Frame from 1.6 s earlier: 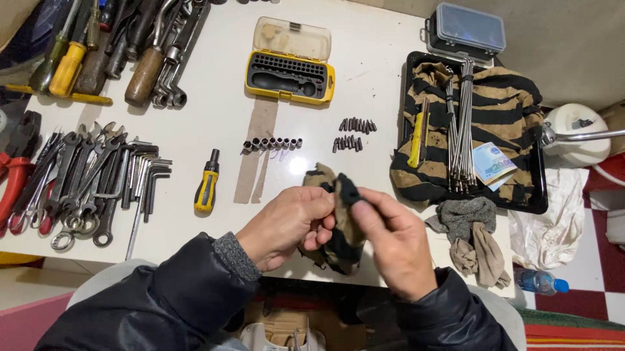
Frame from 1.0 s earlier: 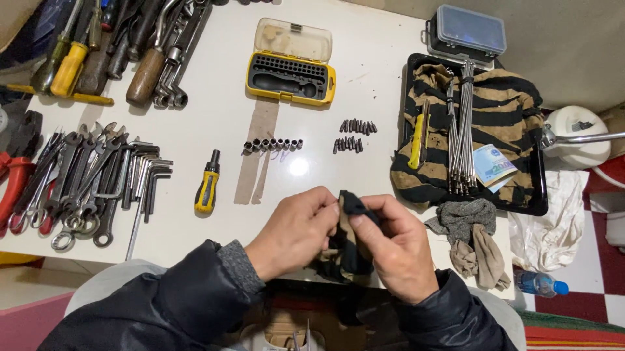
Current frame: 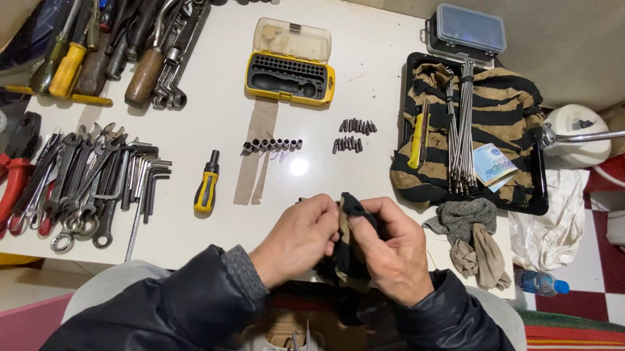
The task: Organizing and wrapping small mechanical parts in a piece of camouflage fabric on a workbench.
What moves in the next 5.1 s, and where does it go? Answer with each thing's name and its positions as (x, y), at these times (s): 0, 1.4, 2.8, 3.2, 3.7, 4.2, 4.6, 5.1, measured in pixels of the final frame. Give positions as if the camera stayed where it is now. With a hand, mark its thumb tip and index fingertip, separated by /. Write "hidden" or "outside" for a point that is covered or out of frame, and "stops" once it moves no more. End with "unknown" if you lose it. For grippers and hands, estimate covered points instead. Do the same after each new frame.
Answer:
black and tan camouflage rag: (347, 240) (345, 240) (351, 240) (352, 238) (348, 238) (348, 222) (361, 220) (342, 219)
left hand: (335, 214)/(334, 229) (341, 209)/(335, 232) (342, 212)/(334, 231) (343, 213)/(341, 228) (341, 205)/(341, 218) (333, 193)/(334, 205) (323, 187)/(326, 201) (332, 202)/(325, 214)
right hand: (354, 218)/(351, 218) (350, 216)/(352, 213) (358, 218)/(356, 216) (357, 217)/(360, 206) (361, 215)/(359, 198) (350, 236)/(366, 185) (402, 211)/(395, 185) (367, 220)/(347, 192)

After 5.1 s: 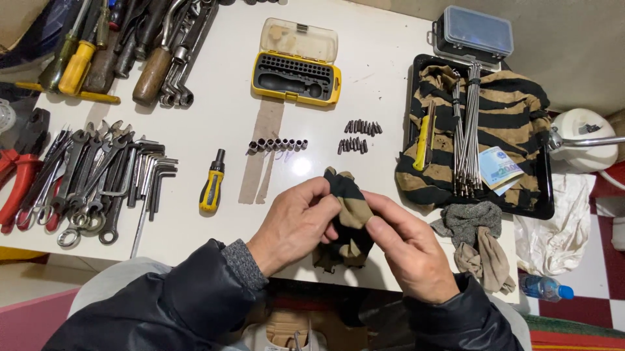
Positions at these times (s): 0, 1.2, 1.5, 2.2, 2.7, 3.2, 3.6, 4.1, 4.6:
black and tan camouflage rag: (347, 220) (349, 228) (355, 236) (357, 239) (363, 248) (365, 227) (356, 227) (358, 233) (352, 231)
left hand: (337, 203)/(330, 215) (351, 218)/(342, 233) (350, 217)/(342, 234) (350, 218)/(341, 234) (356, 220)/(352, 219) (345, 204)/(343, 207) (349, 206)/(348, 208) (348, 213)/(350, 212) (346, 213)/(344, 218)
right hand: (372, 222)/(352, 193) (360, 229)/(361, 223) (363, 225)/(367, 227) (362, 227)/(367, 227) (371, 220)/(373, 217) (382, 207)/(379, 200) (365, 216)/(360, 193) (364, 216)/(360, 205) (361, 220)/(356, 209)

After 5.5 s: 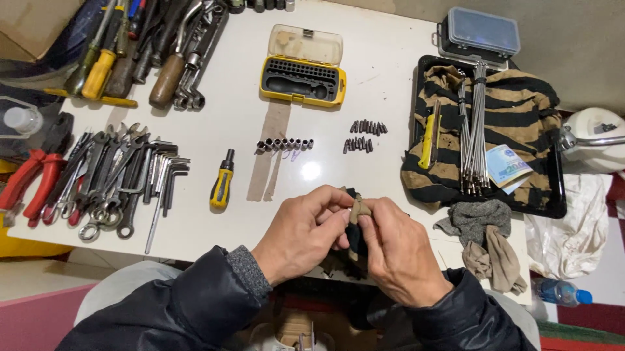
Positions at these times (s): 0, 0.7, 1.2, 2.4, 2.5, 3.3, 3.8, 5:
black and tan camouflage rag: (353, 232) (355, 234) (336, 227) (351, 233) (351, 232) (354, 220) (351, 229) (354, 229)
small metal socket: hidden (349, 212) hidden hidden hidden (339, 188) hidden (349, 199)
left hand: (347, 215)/(354, 211) (347, 215)/(343, 215) (331, 214)/(326, 220) (342, 215)/(341, 221) (343, 212)/(342, 221) (336, 180)/(334, 201) (349, 199)/(342, 216) (349, 193)/(344, 202)
right hand: (363, 218)/(359, 213) (370, 213)/(356, 202) (340, 226)/(339, 217) (354, 219)/(353, 215) (352, 216)/(352, 215) (374, 194)/(374, 185) (359, 203)/(352, 207) (362, 208)/(360, 210)

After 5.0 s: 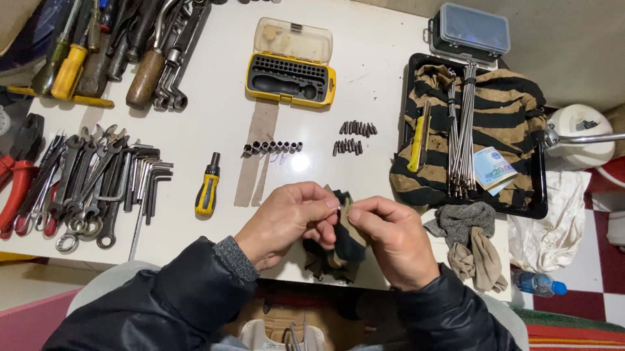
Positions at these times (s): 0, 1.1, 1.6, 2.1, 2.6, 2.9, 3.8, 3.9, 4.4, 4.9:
left hand: (339, 201)/(333, 210) (338, 212)/(334, 220) (339, 224)/(328, 228) (334, 196)/(333, 210) (335, 197)/(335, 204) (337, 206)/(338, 215) (339, 206)/(336, 214) (336, 199)/(333, 214) (336, 197)/(339, 220) (344, 202)/(335, 232)
right hand: (351, 215)/(349, 216) (351, 220)/(346, 213) (352, 224)/(348, 221) (345, 220)/(343, 205) (362, 205)/(357, 198) (343, 222)/(345, 212) (357, 206)/(357, 199) (360, 206)/(358, 195) (362, 203)/(357, 192) (354, 211)/(351, 206)

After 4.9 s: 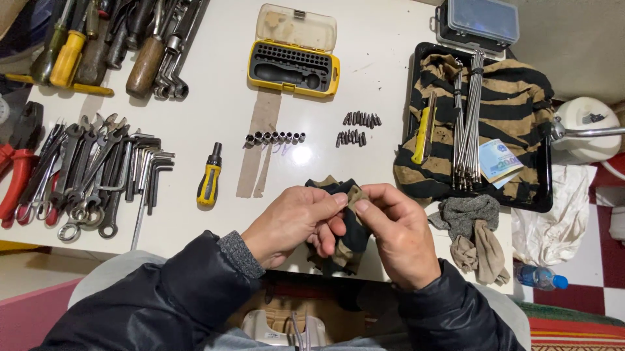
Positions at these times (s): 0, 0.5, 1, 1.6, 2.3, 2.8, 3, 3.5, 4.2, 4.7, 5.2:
left hand: (348, 194)/(339, 225) (342, 189)/(343, 210) (344, 196)/(340, 213) (346, 201)/(345, 219) (343, 197)/(338, 217) (348, 203)/(346, 215) (341, 196)/(345, 215) (339, 191)/(334, 215) stops
right hand: (358, 204)/(355, 199) (370, 197)/(367, 183) (354, 212)/(353, 202) (357, 203)/(352, 196) (353, 212)/(351, 199) (355, 210)/(350, 204) (366, 203)/(364, 182) (353, 212)/(349, 197) (347, 216)/(341, 203) (352, 213)/(346, 206) (358, 210)/(349, 200)

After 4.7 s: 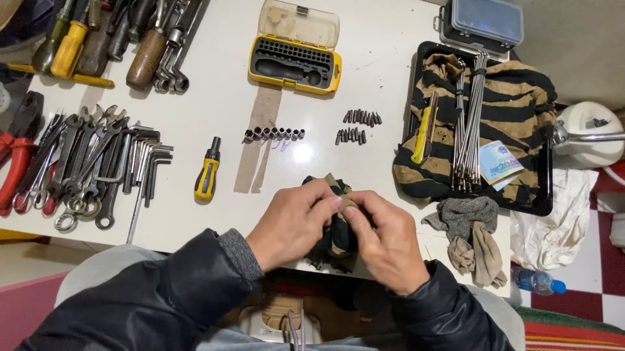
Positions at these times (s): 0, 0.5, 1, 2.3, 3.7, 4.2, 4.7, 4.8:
left hand: (337, 198)/(327, 216) (335, 193)/(328, 212) (342, 205)/(340, 212) (330, 215)/(332, 221) (338, 194)/(341, 198) (338, 189)/(334, 199) (338, 197)/(340, 199) (336, 191)/(340, 204)
right hand: (348, 211)/(343, 203) (354, 207)/(346, 198) (353, 214)/(350, 204) (341, 222)/(334, 219) (349, 210)/(349, 198) (358, 203)/(357, 189) (352, 209)/(359, 196) (351, 212)/(353, 200)

